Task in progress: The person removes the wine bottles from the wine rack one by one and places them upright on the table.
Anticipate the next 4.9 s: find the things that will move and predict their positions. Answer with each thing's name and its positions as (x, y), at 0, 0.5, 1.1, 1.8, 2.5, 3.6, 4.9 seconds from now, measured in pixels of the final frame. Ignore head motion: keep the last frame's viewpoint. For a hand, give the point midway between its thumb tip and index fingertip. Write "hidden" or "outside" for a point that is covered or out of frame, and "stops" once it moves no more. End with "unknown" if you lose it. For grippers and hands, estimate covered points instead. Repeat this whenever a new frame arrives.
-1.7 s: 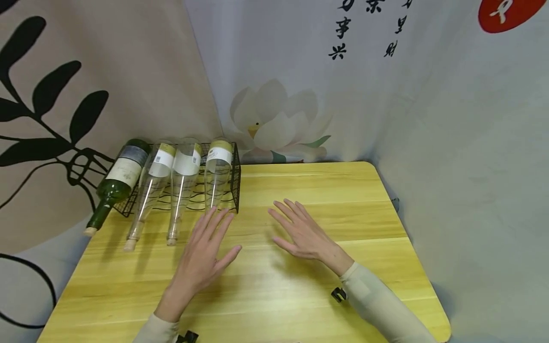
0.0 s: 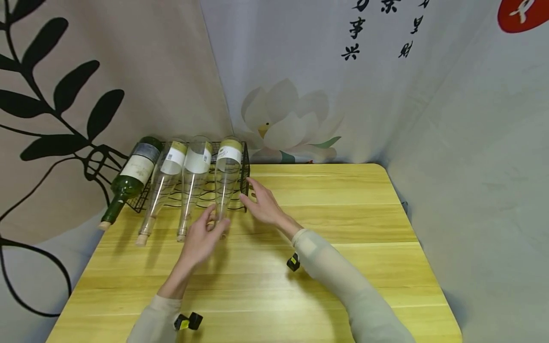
clear glass wine bottle with white and gold label: (226, 180) (227, 180) (225, 181) (220, 183) (212, 183) (191, 182) (173, 190)
left hand: (217, 209) (220, 207) (216, 208) (210, 213) (199, 222) (160, 223) (110, 230)

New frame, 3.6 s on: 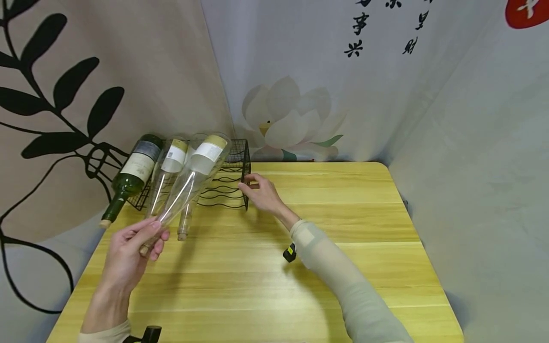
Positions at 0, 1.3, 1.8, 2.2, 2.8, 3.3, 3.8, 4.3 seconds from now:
clear glass wine bottle with white and gold label: (190, 181) (173, 189) (175, 203) (182, 215) (195, 230) (202, 233) (206, 233) (214, 227)
left hand: (160, 222) (109, 230) (99, 227) (112, 224) (147, 225) (164, 221) (172, 217) (190, 209)

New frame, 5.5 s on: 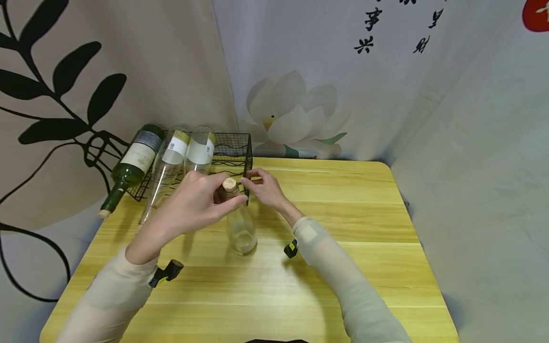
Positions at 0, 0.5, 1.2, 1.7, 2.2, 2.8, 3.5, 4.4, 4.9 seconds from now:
left hand: (231, 200) (232, 200) (190, 179) (89, 160) (90, 175) (104, 176) stops
right hand: (239, 176) (239, 176) (238, 176) (239, 177) (239, 176) (239, 177) (246, 177) (220, 215) (221, 212)

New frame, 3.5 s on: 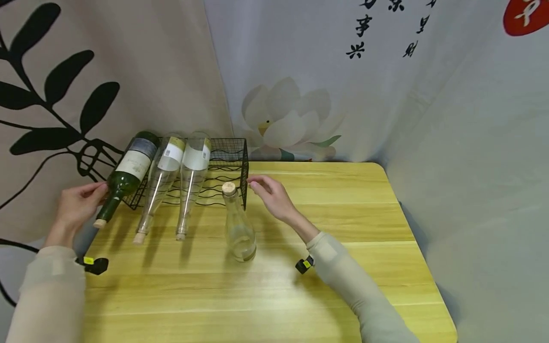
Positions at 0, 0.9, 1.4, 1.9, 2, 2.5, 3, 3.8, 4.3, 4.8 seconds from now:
clear glass wine bottle with white and gold label: (238, 228) (239, 228) (238, 227) (263, 211) (273, 206) (323, 182) (355, 167) (366, 156) stops
right hand: (244, 181) (220, 219) (221, 217) (252, 196) (263, 190) (319, 163) (355, 144) (368, 132) stops

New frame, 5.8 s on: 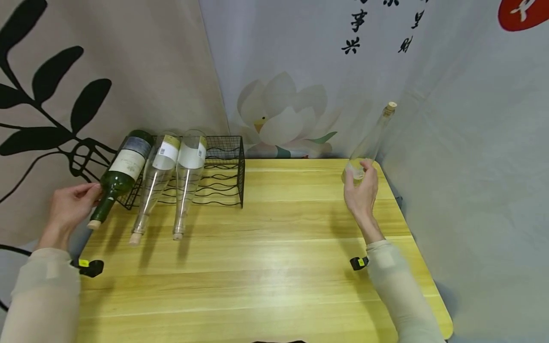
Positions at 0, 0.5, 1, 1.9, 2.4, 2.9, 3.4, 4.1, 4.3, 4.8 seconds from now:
left hand: (95, 185) (95, 184) (94, 185) (94, 185) (93, 183) (93, 170) (138, 179) (173, 190) (174, 192) (177, 197)
right hand: (348, 166) (283, 186) (243, 182) (232, 171) stops

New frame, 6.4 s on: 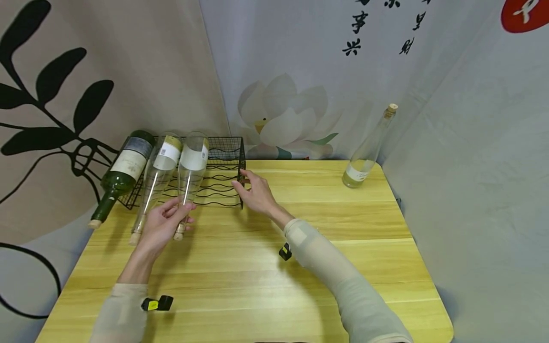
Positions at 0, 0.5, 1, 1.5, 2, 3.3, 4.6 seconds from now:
clear glass wine bottle with wide white label: (190, 180) (190, 184) (189, 184) (176, 187) (166, 191) (160, 215) (183, 236)
left hand: (181, 199) (177, 207) (174, 211) (154, 215) (136, 223) (110, 235) (156, 235)

